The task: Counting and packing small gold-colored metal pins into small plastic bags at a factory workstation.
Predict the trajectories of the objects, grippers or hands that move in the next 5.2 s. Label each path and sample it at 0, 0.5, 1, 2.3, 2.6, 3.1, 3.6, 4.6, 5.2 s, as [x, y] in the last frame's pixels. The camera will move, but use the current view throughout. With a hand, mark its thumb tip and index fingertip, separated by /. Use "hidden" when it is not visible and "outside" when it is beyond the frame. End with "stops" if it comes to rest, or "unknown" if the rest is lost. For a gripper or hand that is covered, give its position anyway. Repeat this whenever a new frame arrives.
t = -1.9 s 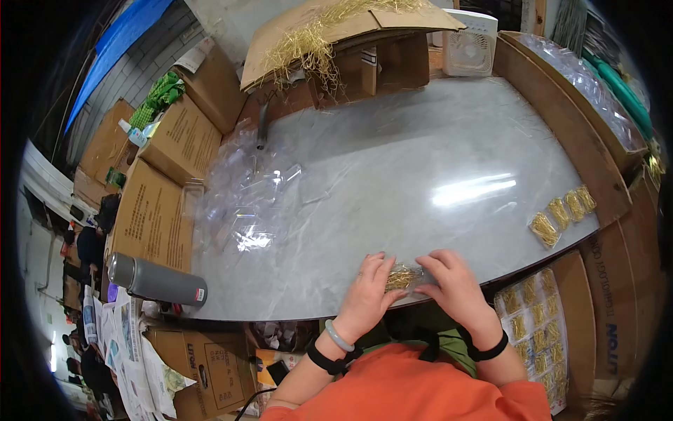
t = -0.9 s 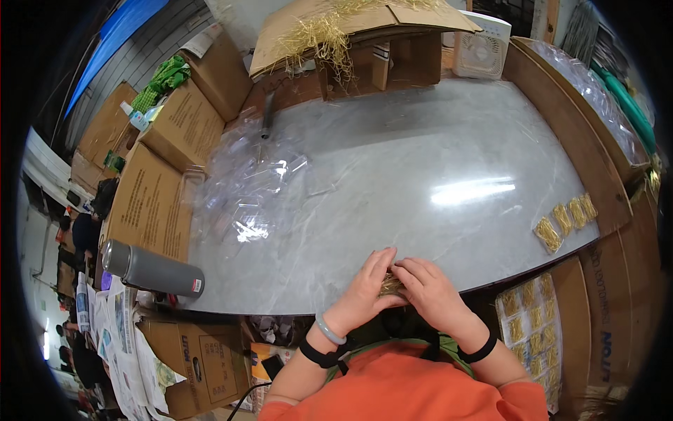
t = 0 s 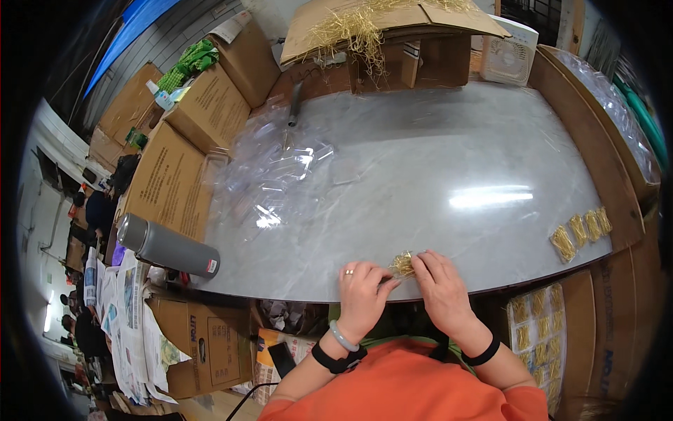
small bunch of gold pins: [403, 263] [406, 264] [423, 251] [384, 301] [381, 331] [388, 281] [403, 279] [397, 278] [393, 277]
small clear plastic tray: [344, 172] [344, 172] [344, 172] [390, 326] [379, 336] [385, 285] [401, 280] [395, 279] [394, 276]
left hand: [395, 281]/[387, 277] [390, 281]/[381, 279] [360, 205]/[354, 196] [369, 304]/[395, 300] [368, 310]/[389, 307] [378, 270]/[372, 251] [402, 297]/[388, 257] [404, 294]/[383, 255] [403, 295]/[388, 260]
right hand: [424, 282]/[417, 257] [426, 281]/[419, 258] [441, 267]/[436, 248] [412, 304]/[394, 292] [400, 334]/[388, 322] [401, 282]/[402, 273] [424, 294]/[426, 258] [401, 289]/[411, 265] [401, 300]/[394, 291]

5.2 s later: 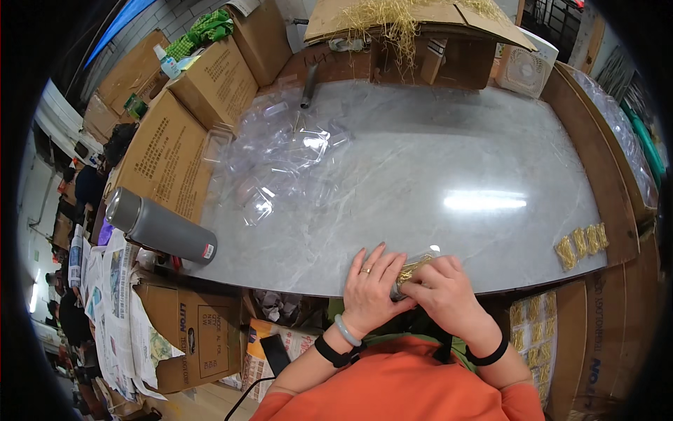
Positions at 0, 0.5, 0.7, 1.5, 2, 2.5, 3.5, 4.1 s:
small bunch of gold pins: [407, 274] [401, 277] [401, 287] [415, 273] [410, 277] [417, 259] [412, 261] [407, 265]
small clear plastic tray: [413, 273] [412, 270] [407, 276] [417, 273] [412, 275] [418, 258] [414, 260] [409, 266]
large tangled clump of gold pins: [388, 21] [388, 21] [388, 21] [388, 21] [388, 21] [388, 21] [429, 55] [436, 75]
left hand: [414, 293]/[403, 256] [418, 292]/[404, 256] [420, 293]/[404, 256] [420, 293]/[402, 254] [416, 289]/[402, 253] [415, 276]/[399, 240] [413, 281]/[398, 242] [425, 84]/[408, 71]
right hand: [415, 297]/[409, 288] [416, 295]/[411, 290] [416, 291]/[411, 284] [432, 280]/[439, 271] [426, 279]/[428, 261] [421, 58]/[438, 33] [455, 35]/[458, 28] [461, 65]/[446, 41]

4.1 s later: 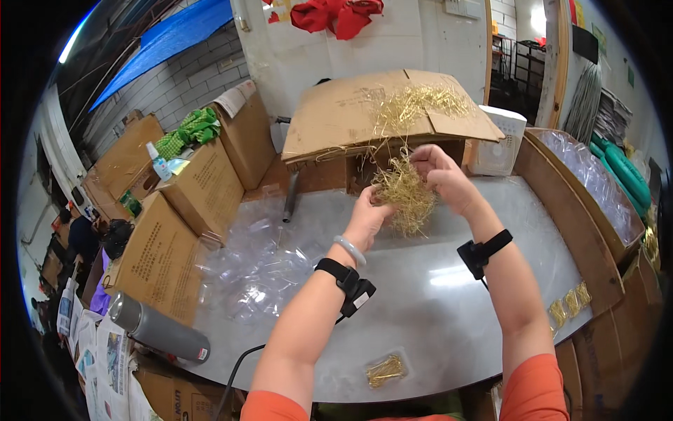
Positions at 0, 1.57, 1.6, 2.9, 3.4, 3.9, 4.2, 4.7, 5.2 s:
small bunch of gold pins: [385, 370] [385, 370] [385, 370] [387, 363] [389, 361] [387, 360] [388, 360] [393, 359] [395, 364]
small clear plastic tray: [386, 370] [386, 370] [386, 370] [388, 362] [392, 359] [389, 358] [392, 358] [397, 357] [398, 363]
large tangled clump of gold pins: [404, 194] [399, 190] [401, 190] [415, 234] [399, 220] [398, 216] [400, 213] [399, 209] [406, 211]
left hand: [395, 200]/[380, 185] [379, 192]/[374, 188] [379, 189]/[373, 185] [397, 374]/[384, 340] [403, 374]/[385, 342] [403, 373]/[381, 341] [402, 374]/[384, 341] [406, 375]/[390, 342] [405, 379]/[393, 347]
right hand: [427, 181]/[413, 155] [402, 139]/[405, 144] [407, 133]/[408, 140] [432, 221]/[424, 218] [413, 215]/[406, 209] [412, 200]/[399, 198] [408, 197]/[402, 196] [417, 193]/[403, 194] [433, 193]/[409, 189]

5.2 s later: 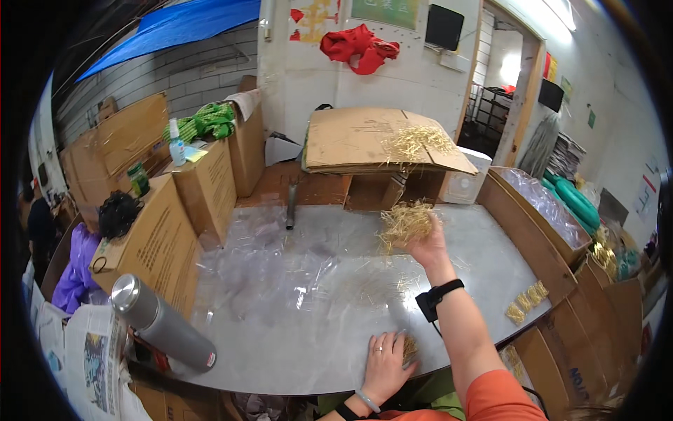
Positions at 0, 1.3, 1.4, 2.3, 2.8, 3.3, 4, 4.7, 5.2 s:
large tangled clump of gold pins: [406, 223] [467, 229] [470, 231] [491, 241] [482, 242] [463, 256] [460, 251] [508, 209] [465, 244]
left hand: [415, 362]/[402, 335] [409, 361]/[396, 336] [405, 362]/[393, 337] [404, 361]/[392, 337] [404, 362]/[392, 338] [401, 363]/[388, 339] [408, 362]/[396, 338] stops
right hand: [427, 210]/[406, 207] [475, 223]/[469, 222] [476, 226]/[471, 226] [502, 230]/[503, 232] [501, 245]/[491, 239] [479, 223]/[476, 217] [470, 256]/[470, 252] [510, 208]/[511, 206] [466, 238]/[464, 235]

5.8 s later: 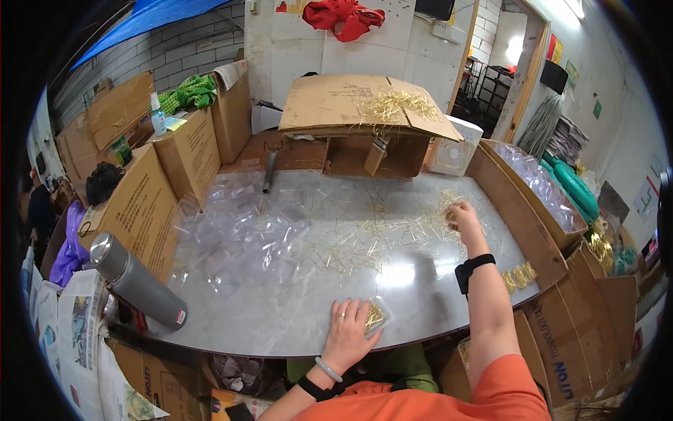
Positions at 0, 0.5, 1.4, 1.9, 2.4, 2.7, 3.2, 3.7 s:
small bunch of gold pins: [373, 315] [374, 319] [378, 307] [371, 300] [362, 289] stops
small clear plastic tray: [375, 315] [376, 319] [378, 308] [371, 301] [362, 290] stops
large tangled clump of gold pins: [446, 212] [417, 234] stops
small bunch of gold pins: hidden [428, 261] [400, 287] [404, 290] [385, 308] [390, 313] [389, 317] [385, 326]
left hand: [379, 330]/[366, 303] [374, 325]/[362, 297] [353, 325]/[340, 296] [349, 318]/[333, 293] [386, 336]/[370, 301] [386, 341]/[372, 304] [380, 335]/[375, 308] [383, 340]/[381, 313]
right hand: [449, 206]/[449, 207] [433, 261]/[433, 257] [393, 311]/[399, 297] [394, 316]/[406, 292] [395, 322]/[398, 302] [405, 329]/[410, 300] [396, 330]/[401, 301] [397, 321]/[392, 303]

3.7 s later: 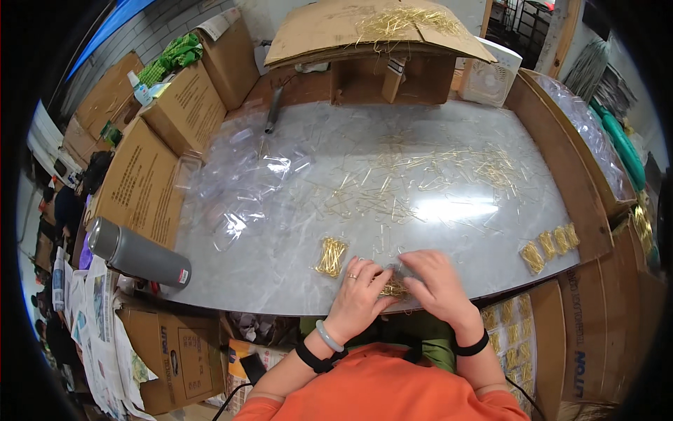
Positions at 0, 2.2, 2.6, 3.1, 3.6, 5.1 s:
left hand: [392, 301]/[390, 269] [392, 296]/[387, 252] [377, 297]/[381, 256] [378, 291]/[381, 261] [380, 297]/[385, 261] [397, 298]/[398, 258]
right hand: [407, 282]/[404, 259] [393, 296]/[401, 255] [396, 300]/[394, 268] [394, 296]/[394, 259] [403, 296]/[406, 260] [419, 291]/[426, 264]

